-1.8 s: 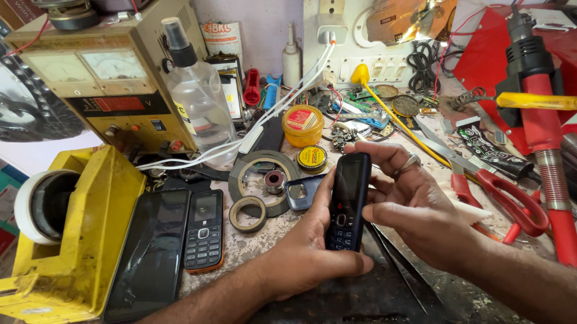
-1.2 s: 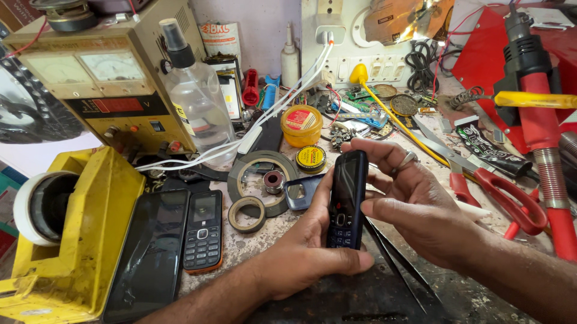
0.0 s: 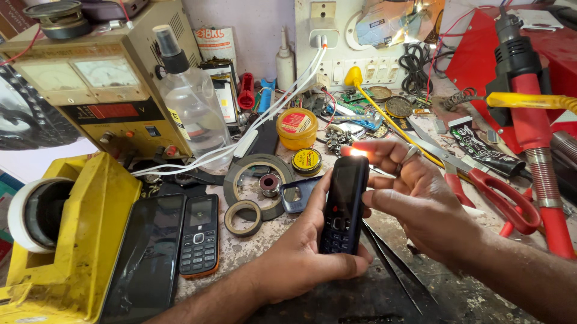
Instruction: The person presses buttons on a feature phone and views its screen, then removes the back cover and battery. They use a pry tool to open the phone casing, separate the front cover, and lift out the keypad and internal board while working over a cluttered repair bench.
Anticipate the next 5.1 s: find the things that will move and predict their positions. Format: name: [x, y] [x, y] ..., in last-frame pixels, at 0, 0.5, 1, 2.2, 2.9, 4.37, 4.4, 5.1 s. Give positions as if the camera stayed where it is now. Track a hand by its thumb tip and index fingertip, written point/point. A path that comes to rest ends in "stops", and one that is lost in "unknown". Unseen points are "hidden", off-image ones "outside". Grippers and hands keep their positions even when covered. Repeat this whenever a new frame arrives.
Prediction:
black feature phone body: [343, 207] [346, 200] [327, 182] [349, 168] [348, 190] [324, 227] [324, 227] [324, 233]
phone front cover with screen window: [342, 205] [331, 192] [306, 172] [282, 158] [323, 230] hidden hidden hidden
dark phone keypad: [337, 238] [339, 224] [328, 205] [350, 197] [352, 228] [301, 250] [301, 249] [302, 261]
left hand: [359, 268]/[340, 165] [345, 240]/[327, 164] [331, 226]/[300, 146] [297, 197]/[270, 151] [299, 182]/[312, 175] [325, 188]/[343, 207] [325, 188]/[343, 209] [330, 197]/[342, 224]
right hand: [370, 192]/[363, 154] [377, 163]/[356, 143] [353, 205]/[349, 170] [367, 172]/[356, 151] [369, 200]/[356, 166] [364, 187]/[345, 184] [363, 187]/[345, 184] [365, 194]/[340, 184]

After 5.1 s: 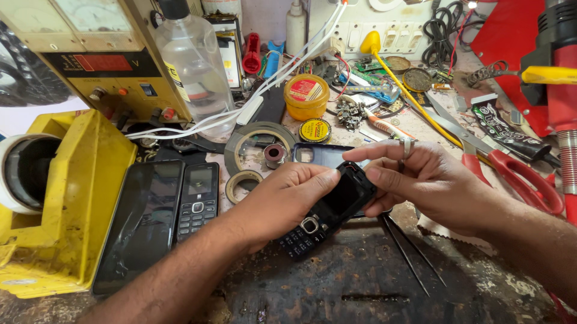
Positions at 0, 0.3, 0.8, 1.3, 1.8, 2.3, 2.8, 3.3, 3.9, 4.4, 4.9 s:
black feature phone body: [326, 210] [326, 213] [325, 215] [328, 196] [340, 201] [351, 231] [362, 245] [370, 244] stops
black tweezers: [408, 249] [408, 249] [408, 249] [408, 249] [411, 246] [449, 238] [514, 238] [527, 255] [521, 250] [522, 253] [523, 258]
left hand: [335, 174]/[346, 202] [336, 179]/[345, 203] [328, 172]/[337, 199] [343, 239]/[323, 171] [351, 241]/[348, 171] [357, 269]/[370, 204] [366, 291]/[383, 219] [374, 282]/[398, 219] [372, 283]/[400, 224] stops
right hand: [372, 172]/[346, 161] [371, 175]/[344, 163] [373, 175]/[344, 162] [369, 170]/[352, 163] [405, 251]/[410, 225] [456, 245]/[443, 221] [527, 246]/[493, 214] [525, 252]/[498, 238] [512, 251]/[496, 235] [509, 257]/[497, 237] [510, 264]/[504, 247]

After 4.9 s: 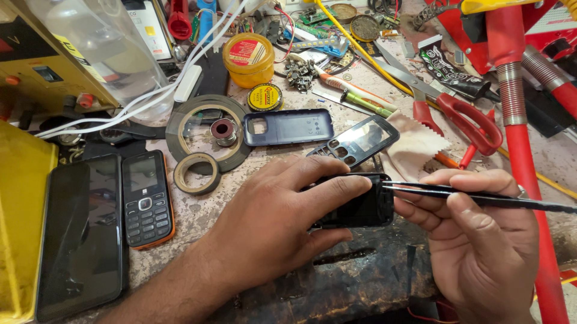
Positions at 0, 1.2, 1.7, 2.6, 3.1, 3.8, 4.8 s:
left hand: [346, 241]/[364, 181] [348, 242]/[367, 184] [342, 244]/[365, 184] [341, 239]/[368, 187] [338, 236]/[369, 187] [340, 240]/[368, 187] [336, 240]/[366, 193]
right hand: [463, 199]/[457, 184] [459, 204]/[462, 197] [461, 215]/[462, 204] [470, 193]/[457, 173] [462, 189]/[450, 172] [459, 189]/[447, 175] [459, 195]/[448, 178]

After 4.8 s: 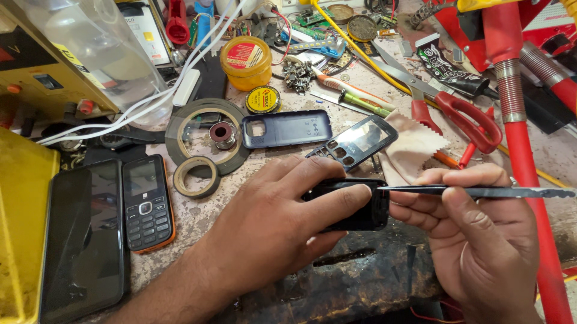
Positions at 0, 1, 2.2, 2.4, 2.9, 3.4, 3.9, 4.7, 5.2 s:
black feature phone body: [339, 211] [339, 209] [337, 206] [337, 206] [339, 207] [333, 197] stops
black tweezers: [476, 191] [495, 187] [426, 170] [419, 168] [413, 166] [443, 173] [495, 169] [466, 170] [439, 180]
left hand: [337, 241]/[365, 193] [339, 240]/[364, 188] [344, 241]/[343, 152] [343, 240]/[342, 150] [345, 245]/[344, 149] [350, 232]/[333, 135] [344, 228]/[340, 169] stops
right hand: [460, 193]/[449, 177] [504, 182]/[491, 169] [376, 182]/[380, 157] [373, 178]/[373, 155] [368, 180]/[368, 157] [415, 180]/[397, 158] [524, 151]/[459, 169] [482, 161]/[463, 155] [399, 190]/[385, 171]

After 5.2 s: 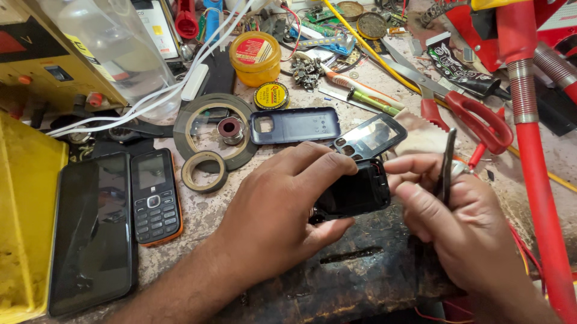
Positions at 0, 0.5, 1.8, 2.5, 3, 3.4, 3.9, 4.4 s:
black feature phone body: [335, 193] [333, 195] [339, 191] [328, 167] [319, 167] [320, 171] [328, 174] [328, 176]
dark phone keypad: hidden hidden [322, 237] [323, 207] [323, 205] [368, 205] stops
black tweezers: [445, 180] [428, 192] [416, 174] [394, 181] [394, 196] [420, 180] [389, 154] [388, 156]
left hand: [346, 226]/[349, 168] [350, 226]/[348, 166] [344, 208]/[349, 151] [338, 181]/[328, 144] [326, 182]/[322, 139] [326, 173]/[326, 142] [340, 190]/[325, 133] [341, 192]/[330, 139]
right hand: [405, 189]/[391, 170] [382, 221]/[387, 175] [383, 188]/[380, 153] [356, 204]/[369, 143] [351, 216]/[366, 177] [396, 198]/[390, 181] [356, 177]/[356, 161] [357, 178]/[355, 165]

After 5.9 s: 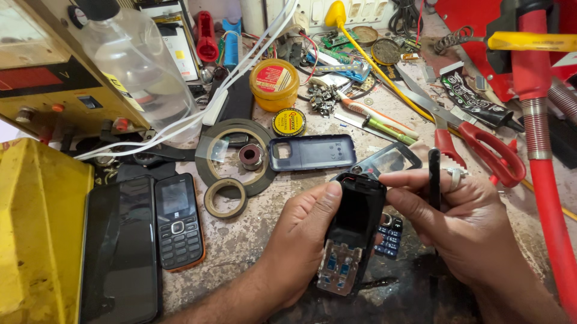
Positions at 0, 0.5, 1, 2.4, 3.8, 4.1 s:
black feature phone body: [350, 234] [346, 235] [345, 236] [353, 251] [342, 254] [342, 256]
black tweezers: [435, 198] [433, 200] [430, 200] [403, 188] [401, 198] [397, 201]
left hand: [335, 186]/[373, 196] [339, 189]/[368, 206] [340, 190]/[367, 205] [353, 205]/[366, 234] [344, 205]/[363, 229] [348, 209]/[367, 231]
right hand: [395, 200]/[388, 183] [391, 205]/[387, 189] [387, 203]/[385, 186] [372, 201]/[371, 201] [380, 209]/[367, 197] [371, 215]/[368, 203]

